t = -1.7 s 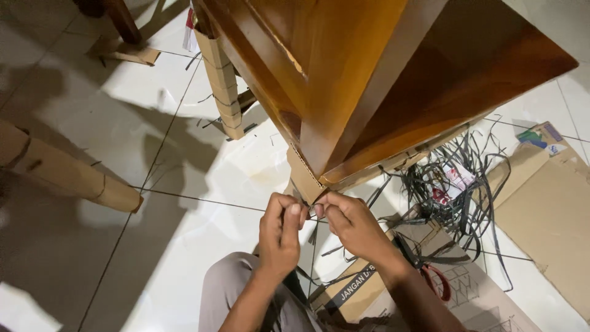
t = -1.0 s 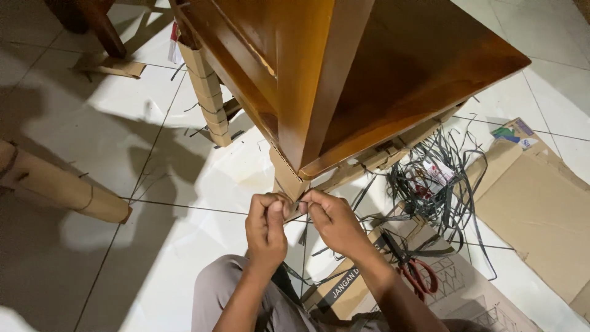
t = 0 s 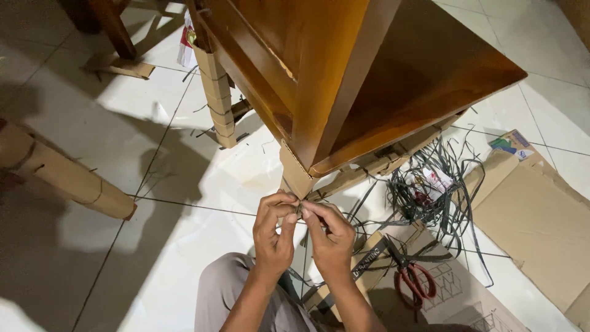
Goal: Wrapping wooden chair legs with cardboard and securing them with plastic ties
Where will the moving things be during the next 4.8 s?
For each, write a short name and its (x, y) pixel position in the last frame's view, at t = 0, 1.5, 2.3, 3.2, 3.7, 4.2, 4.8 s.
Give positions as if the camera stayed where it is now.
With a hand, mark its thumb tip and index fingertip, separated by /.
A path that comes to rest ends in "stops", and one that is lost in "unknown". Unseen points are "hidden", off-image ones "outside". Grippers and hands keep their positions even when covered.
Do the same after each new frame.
left hand: (291, 215)/(299, 213) (294, 207)/(291, 206) (287, 216)/(290, 206) (291, 206)/(294, 202) (290, 203)/(295, 200) stops
right hand: (306, 213)/(302, 203) (306, 210)/(309, 207) (305, 211)/(304, 205) (307, 212)/(303, 207) (306, 210)/(303, 207) (311, 216)/(312, 213) (308, 220)/(303, 215)

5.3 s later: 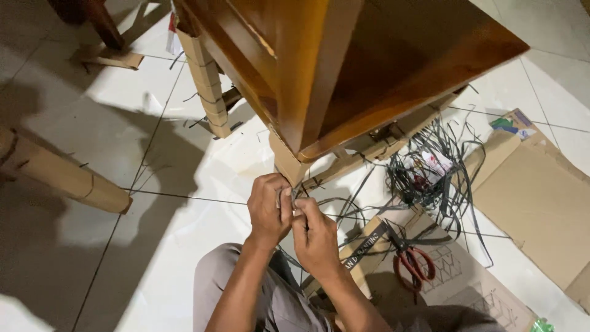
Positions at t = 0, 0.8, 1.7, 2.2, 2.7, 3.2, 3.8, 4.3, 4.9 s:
long black plastic tie: hidden (328, 247) (333, 260) (351, 247) (372, 250) (362, 257) (361, 237) (370, 230) (362, 256)
left hand: (284, 188)/(286, 188) (302, 196)/(278, 165) (313, 234)/(301, 223) (342, 285)/(342, 270) (362, 285)/(364, 274) (363, 252)/(364, 255) (311, 227)/(316, 221) (331, 236)/(335, 233) (356, 248)/(355, 249)
right hand: (299, 214)/(294, 208) (324, 253)/(318, 251) (327, 273)/(327, 272) (362, 243)/(358, 224) (388, 238)/(386, 228) (361, 264)/(361, 257) (424, 254)/(420, 259) (425, 252)/(432, 248) (369, 261)/(367, 261)

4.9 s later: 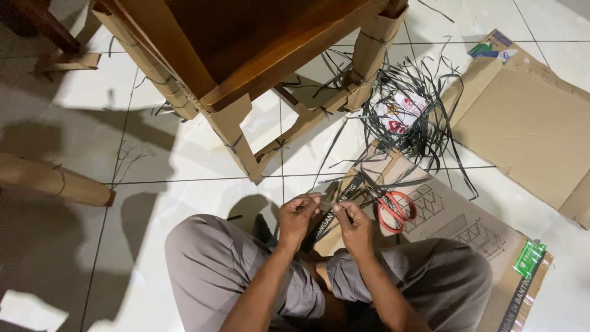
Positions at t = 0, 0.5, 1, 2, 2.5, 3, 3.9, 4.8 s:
long black plastic tie: (328, 204) (297, 206) (307, 192) (264, 172) (259, 182) (253, 176) (244, 188) (237, 190)
left hand: (319, 197)/(320, 198) (289, 206)/(290, 202) (227, 186)/(214, 167) (250, 171)/(229, 135) (231, 141)/(237, 136) (226, 163)/(228, 161) (238, 178)/(240, 181) (242, 187)/(244, 189)
right hand: (338, 208)/(336, 208) (302, 213)/(303, 215) (310, 197)/(309, 196) (266, 134)/(267, 140) (255, 136)/(258, 143) (275, 155)/(271, 161) (248, 196)/(241, 195) (235, 181)/(237, 181)

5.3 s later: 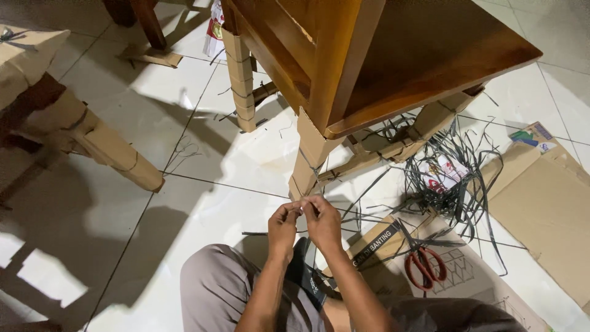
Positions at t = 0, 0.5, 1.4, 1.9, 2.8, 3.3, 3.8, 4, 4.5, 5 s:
left hand: (296, 208)/(302, 203) (301, 206)/(302, 207) (303, 207)/(301, 204) (299, 204)/(298, 200) (285, 173)/(290, 188) (287, 172)/(290, 190) (284, 171)/(287, 188) (284, 170)/(287, 186) (297, 203)/(304, 203) (302, 203)/(308, 200)
right hand: (305, 203)/(303, 200) (309, 212)/(306, 207) (302, 197)/(309, 195) (314, 208)/(308, 206) (320, 208)/(314, 209) (296, 205)/(291, 208) (306, 195)/(303, 203) (313, 200)/(309, 209) (323, 202)/(317, 206) (315, 199)/(309, 198)

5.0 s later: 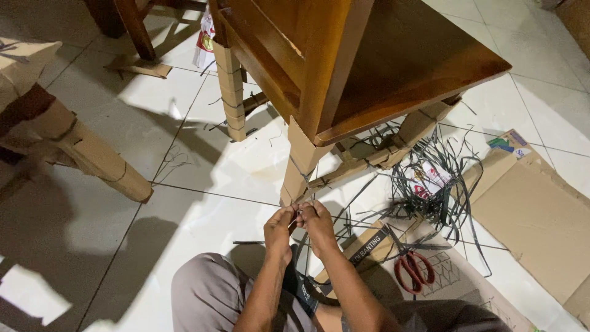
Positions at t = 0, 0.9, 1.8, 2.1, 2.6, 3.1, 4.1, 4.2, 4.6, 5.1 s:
left hand: (293, 210)/(299, 206) (289, 221)/(293, 214) (289, 202)/(293, 208) (290, 205)/(293, 207) (288, 204)/(292, 210) (285, 202)/(289, 210) (289, 207)/(289, 203) (288, 206)/(289, 201) (287, 207)/(289, 202) (284, 197)/(286, 197)
right hand: (305, 206)/(300, 205) (298, 205)/(294, 204) (293, 208)/(293, 205) (295, 209)/(293, 206) (295, 205)/(293, 204) (294, 207)/(290, 205) (295, 205)/(294, 203) (295, 204)/(294, 203) (295, 204)/(295, 203) (305, 211)/(303, 209)

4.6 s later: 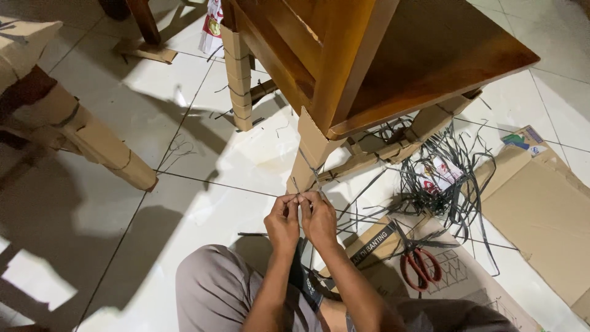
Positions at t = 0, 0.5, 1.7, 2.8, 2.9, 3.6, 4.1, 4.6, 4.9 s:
red-handled scissors: (414, 257) (414, 257) (414, 257) (414, 250) (415, 250) (367, 260) (325, 249) (323, 245) (324, 243)
long black plastic tie: (299, 196) (302, 199) (303, 212) (333, 230) (333, 231) (298, 209) (290, 209) stops
left hand: (293, 201)/(296, 196) (290, 191)/(292, 191) (289, 191)/(292, 187) (333, 225)/(343, 225) (335, 226)/(342, 224) (289, 217)/(291, 218) (286, 212)/(288, 215) (286, 215)/(289, 212) (284, 218)/(287, 214)
right hand: (301, 198)/(302, 197) (312, 205)/(310, 204) (314, 234)/(304, 225) (409, 259)/(415, 255) (407, 257)/(416, 249) (366, 261)/(356, 262) (315, 251)/(318, 252) (312, 244)/(318, 244) (312, 241)/(318, 243)

